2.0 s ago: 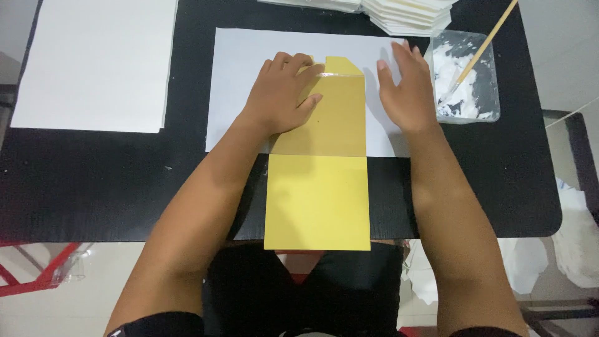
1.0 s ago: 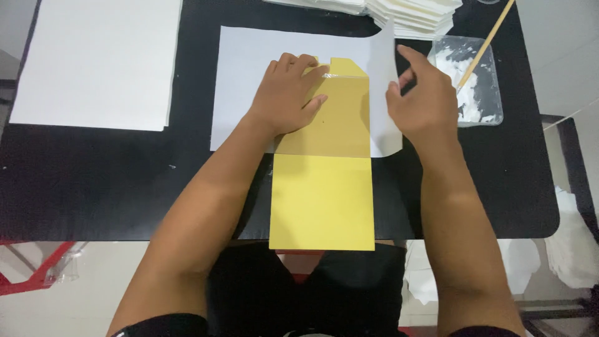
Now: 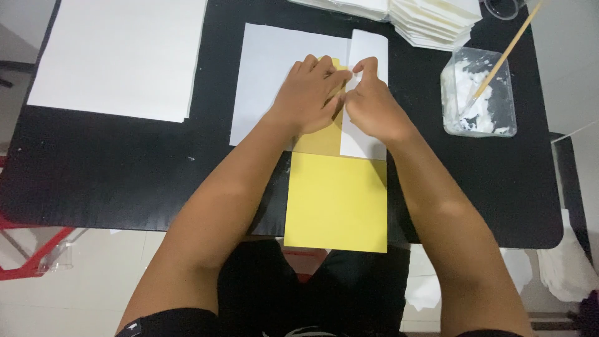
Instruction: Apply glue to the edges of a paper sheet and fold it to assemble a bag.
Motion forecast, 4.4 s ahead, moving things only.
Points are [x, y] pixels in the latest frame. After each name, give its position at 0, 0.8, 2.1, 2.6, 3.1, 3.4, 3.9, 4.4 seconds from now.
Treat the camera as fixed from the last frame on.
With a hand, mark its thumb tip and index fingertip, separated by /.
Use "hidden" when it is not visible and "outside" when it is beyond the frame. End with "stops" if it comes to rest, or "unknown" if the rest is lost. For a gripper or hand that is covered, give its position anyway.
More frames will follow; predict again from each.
left hand: [341, 96]/[348, 78] [345, 108]/[345, 75] [397, 78]/[389, 50] [363, 153]/[364, 145] [363, 135]/[367, 113] [361, 136]/[368, 113] [361, 132]/[365, 109] [293, 79]/[267, 42]
right hand: [357, 96]/[354, 76] [354, 178]/[382, 144] [352, 174]/[380, 151] [372, 170]/[377, 151] [377, 82]/[382, 51] [360, 71]/[367, 42] stops

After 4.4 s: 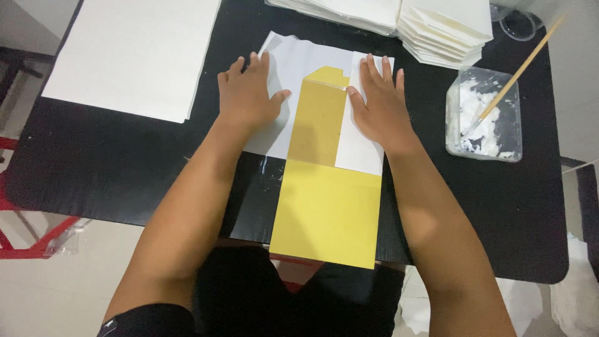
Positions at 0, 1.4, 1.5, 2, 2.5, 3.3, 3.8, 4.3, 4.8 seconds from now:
white paper sheet: [316, 106] [311, 104] [311, 104] [326, 105] [338, 105] [339, 106] [346, 108] stops
left hand: [287, 91]/[264, 53] [261, 79]/[235, 89] [256, 72]/[234, 81] [308, 67]/[299, 81] [352, 94]/[342, 106] [350, 97]/[342, 112] [352, 140]/[358, 121] [353, 135]/[357, 97] [355, 132]/[356, 98]
right hand: [353, 88]/[363, 61] [350, 87]/[361, 58] [349, 87]/[361, 59] [355, 87]/[358, 59] [350, 87]/[358, 56] [361, 88]/[362, 58] [359, 85]/[376, 50] [360, 86]/[371, 53] [313, 83]/[306, 67]

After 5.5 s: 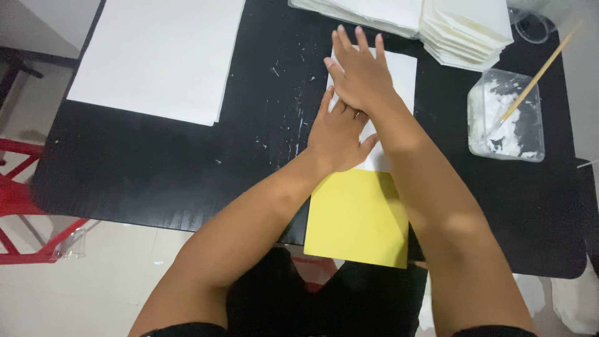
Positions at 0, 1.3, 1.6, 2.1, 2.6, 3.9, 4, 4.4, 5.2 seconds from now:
white paper sheet: [367, 109] [387, 122] [391, 123] [387, 120] [382, 118] [390, 117] [390, 116] [380, 114] [369, 116]
yellow cardboard template: [361, 173] [388, 193] [401, 191] [396, 189] [399, 185] stops
left hand: [379, 134]/[371, 103] [409, 155]/[405, 113] [416, 153]/[401, 101] [395, 117]/[398, 90] [390, 120]/[395, 89] [402, 172]/[386, 112] [391, 165]/[382, 107] [354, 134]/[380, 120] [414, 171]/[423, 149]
right hand: [329, 60]/[333, 33] [420, 112]/[422, 92] [416, 120]/[416, 96] [400, 126]/[417, 93] [397, 123]/[408, 93] [409, 114]/[413, 93] [412, 113]/[411, 93] [406, 118]/[407, 94] [410, 123]/[411, 99]

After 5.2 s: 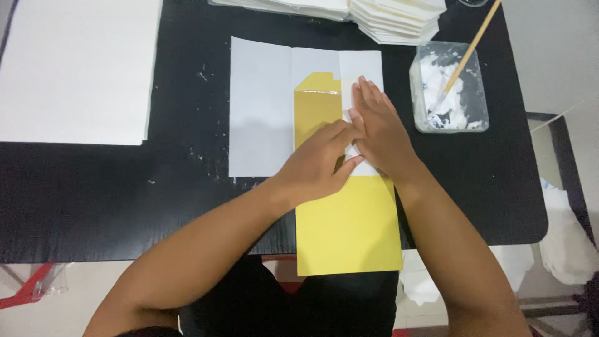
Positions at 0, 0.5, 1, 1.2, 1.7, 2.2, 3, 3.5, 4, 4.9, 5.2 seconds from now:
wooden glue brush: [469, 52] [469, 52] [478, 43] [495, 49] [528, 56] [526, 57] [539, 56] [546, 58] [553, 63] [289, 88] [302, 100]
left hand: [357, 161]/[364, 137] [357, 167]/[354, 132] [356, 165]/[349, 131] [358, 164]/[351, 130] [356, 164]/[352, 128] [356, 163]/[352, 130] [356, 155]/[352, 129] [355, 150]/[353, 129] [358, 141]/[355, 122] [306, 99]/[318, 98] [310, 94]/[314, 96]
right hand: [351, 112]/[352, 86] [403, 88]/[385, 65] [465, 48]/[466, 52] [501, 36]/[495, 35] [534, 51]/[529, 45] [536, 52]/[531, 45] [549, 51]/[549, 44] [552, 53]/[552, 45] [571, 59]/[580, 54] [257, 105]/[265, 97] [272, 120]/[277, 107]

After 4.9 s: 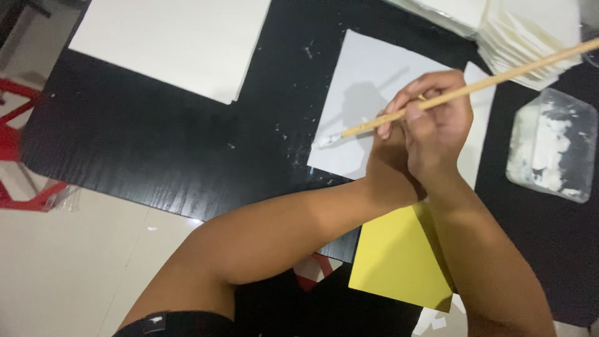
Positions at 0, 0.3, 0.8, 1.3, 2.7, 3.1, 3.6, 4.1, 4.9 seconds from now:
wooden glue brush: [463, 91] [458, 107] [463, 110] [460, 108] [477, 101] [471, 117] [470, 93] [478, 93] [484, 102]
left hand: [417, 101]/[423, 103] [427, 98]/[422, 100] [386, 115]/[376, 106] [447, 149]/[433, 122] [431, 150]/[430, 116] [424, 135]/[426, 123] [426, 160]/[429, 129] [427, 158]/[428, 126] [425, 157]/[428, 120]
right hand: [408, 96]/[416, 90] [406, 116]/[413, 104] [403, 124]/[406, 113] [402, 122]/[406, 113] [416, 106]/[425, 94] [403, 123]/[410, 114] [412, 104]/[420, 90] [418, 99]/[427, 86] [421, 97]/[427, 89]

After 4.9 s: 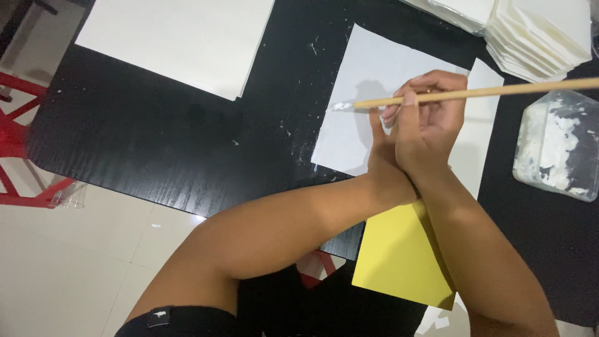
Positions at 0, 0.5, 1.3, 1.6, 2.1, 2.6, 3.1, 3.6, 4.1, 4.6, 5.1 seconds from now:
wooden glue brush: [473, 94] [460, 97] [402, 29] [405, 31] [403, 36] [403, 36] [420, 28] [455, 23] [436, 36] [422, 39] [385, 50]
left hand: [419, 151]/[421, 114] [417, 151]/[422, 117] [416, 173]/[424, 142] [419, 171]/[419, 142] [422, 168]/[420, 139] [422, 165]/[425, 130] [418, 169]/[419, 138] [420, 167]/[420, 134] [421, 168]/[423, 135] [434, 160]/[440, 118] [400, 146]/[427, 139]
right hand: [410, 91]/[417, 81] [396, 111]/[402, 101] [394, 19]/outside [400, 17]/[397, 3] [397, 25]/[395, 20] [385, 34]/[389, 36] [400, 24]/[403, 27] [406, 32]/[407, 26] [385, 55]/[384, 51] [368, 69]/[366, 63] [340, 96]/[335, 88]

